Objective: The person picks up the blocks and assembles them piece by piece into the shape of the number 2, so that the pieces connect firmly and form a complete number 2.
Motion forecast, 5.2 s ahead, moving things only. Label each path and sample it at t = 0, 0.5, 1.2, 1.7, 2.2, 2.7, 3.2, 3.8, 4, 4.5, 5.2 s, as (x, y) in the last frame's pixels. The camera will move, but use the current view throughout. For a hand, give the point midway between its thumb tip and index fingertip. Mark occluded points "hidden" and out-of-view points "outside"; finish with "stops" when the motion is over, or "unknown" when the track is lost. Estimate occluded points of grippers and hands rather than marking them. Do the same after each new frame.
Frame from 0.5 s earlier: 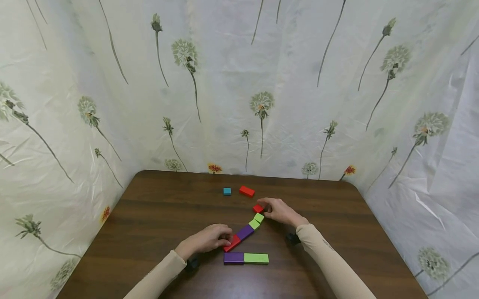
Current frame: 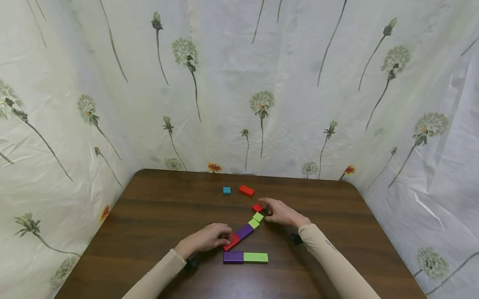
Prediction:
left hand: (239, 240) (239, 239) (239, 238) (252, 215) (262, 215) (263, 214) (262, 214) (259, 213) (259, 213) (259, 213) (254, 211)

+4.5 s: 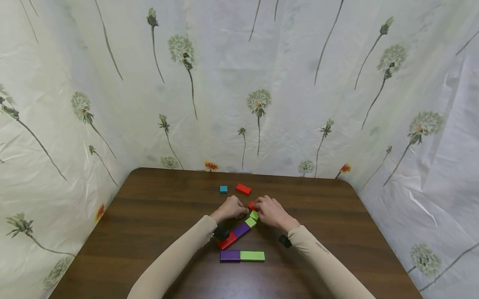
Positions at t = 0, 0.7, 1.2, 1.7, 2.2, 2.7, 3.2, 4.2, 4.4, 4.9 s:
left hand: (255, 212) (251, 209) (245, 197) (250, 186) (252, 185) (252, 187) (252, 189) (251, 193) stops

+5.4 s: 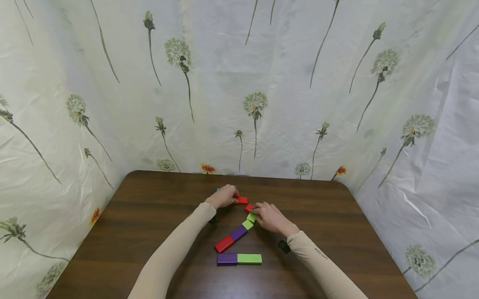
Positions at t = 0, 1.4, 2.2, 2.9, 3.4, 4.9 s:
left hand: (248, 197) (249, 199) (249, 199) (249, 196) (244, 191) (229, 187)

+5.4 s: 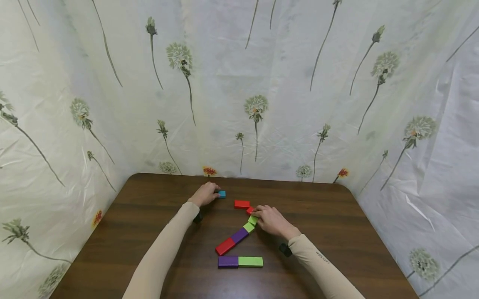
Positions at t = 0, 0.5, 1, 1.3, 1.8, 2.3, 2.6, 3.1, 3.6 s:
small blue block: (222, 194) (222, 193) (222, 195) (223, 196) (227, 201) (229, 202) stops
left hand: (230, 191) (230, 191) (230, 192) (231, 194) (235, 198) (237, 200) unknown

